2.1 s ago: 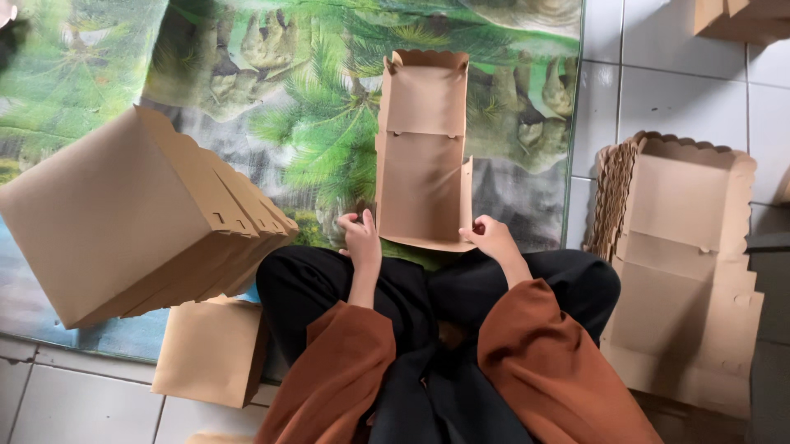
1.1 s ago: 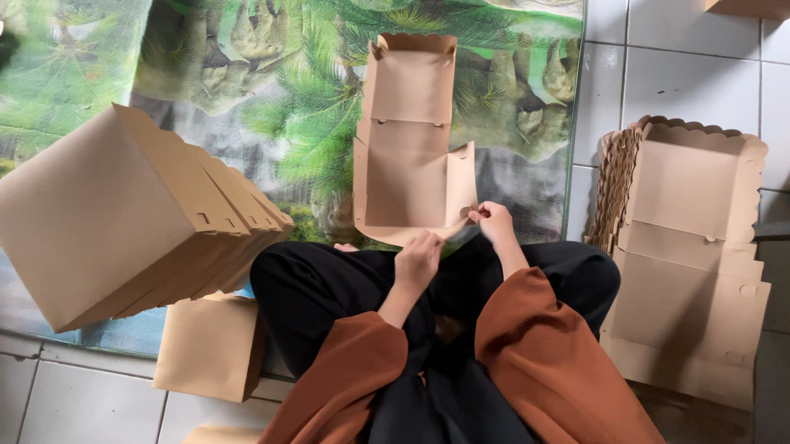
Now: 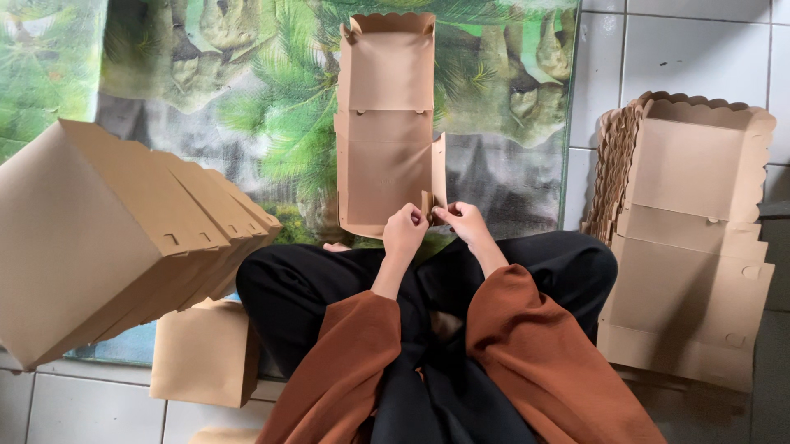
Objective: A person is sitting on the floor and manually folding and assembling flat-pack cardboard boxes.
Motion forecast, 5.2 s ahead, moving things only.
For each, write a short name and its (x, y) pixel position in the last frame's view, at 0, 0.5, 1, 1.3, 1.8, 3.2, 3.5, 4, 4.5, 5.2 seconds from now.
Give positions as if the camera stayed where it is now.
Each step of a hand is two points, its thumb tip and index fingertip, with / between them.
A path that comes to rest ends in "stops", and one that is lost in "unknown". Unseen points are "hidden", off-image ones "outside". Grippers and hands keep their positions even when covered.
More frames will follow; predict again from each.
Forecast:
brown cardboard box with scalloped lid: (389, 128) (389, 126) (388, 123) (385, 123) (384, 123) (381, 138) (381, 137) (382, 136) (386, 141) (388, 152)
left hand: (422, 220)/(419, 221) (427, 220)/(425, 216) (432, 219)/(430, 218) (439, 222)/(415, 202) (428, 212)/(425, 208) (439, 215)/(438, 212) (443, 214)/(441, 215) (424, 216)/(426, 216) (336, 204)/(336, 196) (373, 252)/(359, 203)
right hand: (435, 209)/(441, 211) (429, 213)/(435, 211) (428, 211)/(433, 210) (433, 207)/(437, 209) (434, 208)/(440, 209) (439, 208)/(453, 205) (444, 209)/(451, 205) (452, 205)/(456, 200) (460, 215)/(458, 205) (455, 225)/(460, 217)

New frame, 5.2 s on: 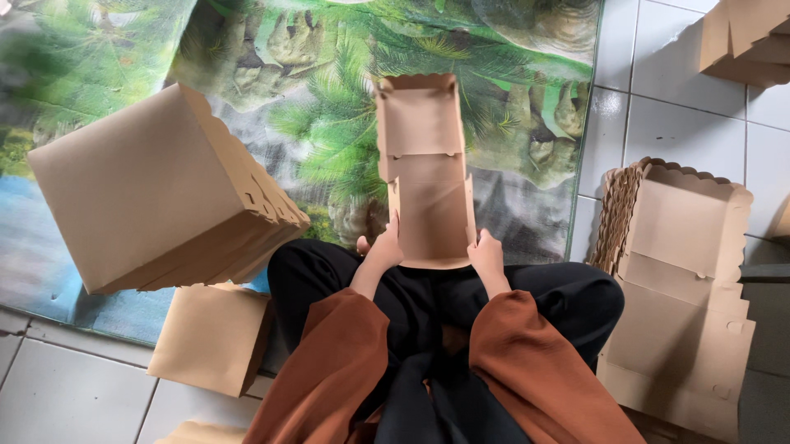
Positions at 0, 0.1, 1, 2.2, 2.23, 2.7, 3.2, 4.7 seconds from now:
brown cardboard box with scalloped lid: (426, 170) (432, 170) (433, 164) (433, 156) (434, 156) (431, 157) (435, 154) (443, 156)
left hand: (400, 256)/(393, 211) (402, 255)/(389, 211) (389, 239)/(392, 220) (401, 181)/(392, 184) (400, 181)/(392, 183) (390, 183)/(390, 183) (391, 181)/(392, 181) (397, 181)/(395, 184)
right hand: (475, 245)/(479, 240) (477, 248)/(477, 247) (474, 241)/(480, 233) (391, 145)/(402, 148) (388, 145)/(400, 148) (406, 158)/(407, 154) (404, 174)/(404, 170) (402, 177)/(404, 178)

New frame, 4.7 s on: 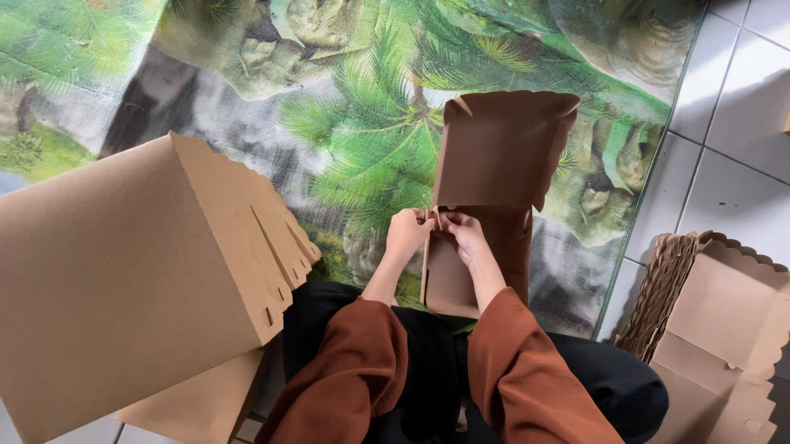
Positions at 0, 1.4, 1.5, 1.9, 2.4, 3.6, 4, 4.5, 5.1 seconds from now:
left hand: (433, 224)/(429, 225) (429, 218)/(429, 210) (434, 218)/(433, 206) (471, 224)/(465, 218) (533, 232)/(530, 227) (507, 232)/(508, 222) (517, 229)/(503, 227) (524, 238)/(521, 236) (512, 248)/(499, 234)
right hand: (436, 215)/(437, 213) (558, 260)/(557, 250) (560, 261)/(560, 252) (531, 247)/(536, 246) (532, 240)/(527, 243) (533, 235)/(526, 238) (525, 235)/(520, 237) (531, 236)/(534, 245) (528, 246)/(527, 248)

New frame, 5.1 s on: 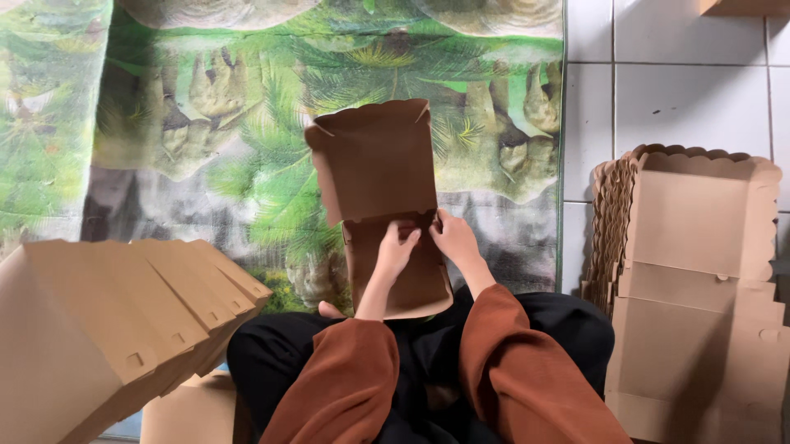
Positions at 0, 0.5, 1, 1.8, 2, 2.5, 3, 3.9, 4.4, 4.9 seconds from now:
brown cardboard box with scalloped lid: (384, 207) (388, 208) (384, 203) (398, 189) (398, 188) (401, 183) (412, 194) (391, 257) (396, 246) (404, 237)
left hand: (420, 231)/(410, 222) (326, 258)/(329, 247) (329, 238)/(334, 228) (333, 223)/(332, 215) (348, 222)/(338, 208) (360, 232)/(347, 220) (368, 227)/(361, 212) (343, 293)/(343, 269) (357, 308)/(366, 275) (371, 295)/(368, 269)
right hand: (432, 225)/(437, 226) (425, 232)/(441, 227) (442, 213)/(445, 215) (446, 206)/(449, 203) (446, 212)/(449, 206) (415, 206)/(457, 183) (460, 176)/(461, 166) (436, 321)/(412, 301) (434, 324)/(424, 283) (448, 306)/(454, 269)

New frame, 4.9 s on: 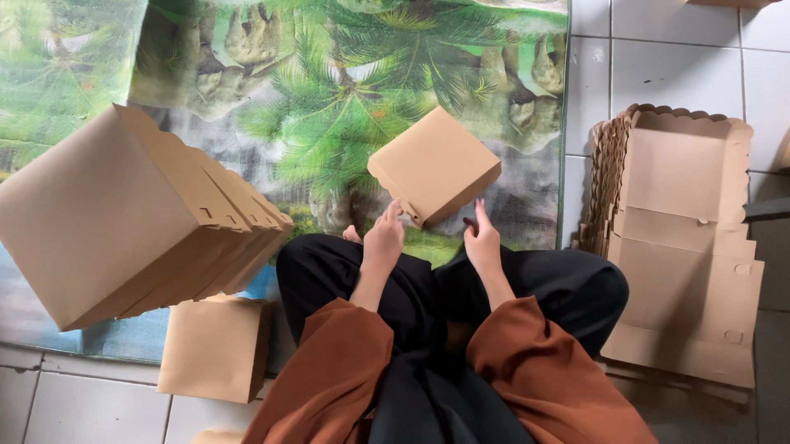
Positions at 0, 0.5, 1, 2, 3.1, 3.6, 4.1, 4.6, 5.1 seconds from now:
left hand: (399, 226)/(399, 198) (413, 237)/(409, 222) (415, 223)/(412, 216) (424, 225)/(426, 225) stops
right hand: (472, 230)/(478, 197) (427, 232)/(435, 224) (429, 238)/(430, 228) (437, 230)/(440, 223) (428, 236)/(432, 235) stops

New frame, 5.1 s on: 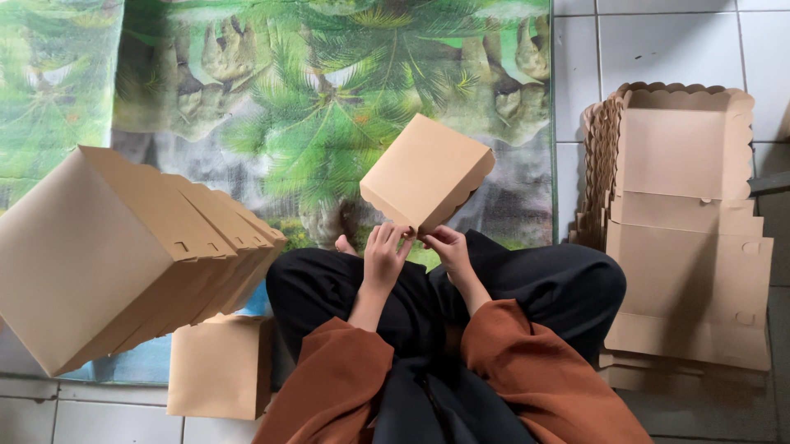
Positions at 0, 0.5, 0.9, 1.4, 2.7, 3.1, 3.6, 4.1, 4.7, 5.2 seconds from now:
left hand: (408, 233)/(408, 235) (405, 232)/(405, 233) (408, 234)/(409, 236) (409, 232)/(409, 236) (413, 209)/(413, 210) (418, 216)/(418, 217) (421, 216)/(422, 219) (428, 228)/(430, 221) (420, 222)/(420, 220) (421, 225)/(421, 228)
right hand: (419, 238)/(422, 234) (418, 238)/(421, 235) (419, 238)/(421, 233) (419, 239)/(421, 234) (425, 206)/(429, 203) (427, 211)/(430, 203) (430, 211)/(432, 210) (427, 215)/(433, 219) (427, 228)/(433, 228) (428, 236)/(431, 239)

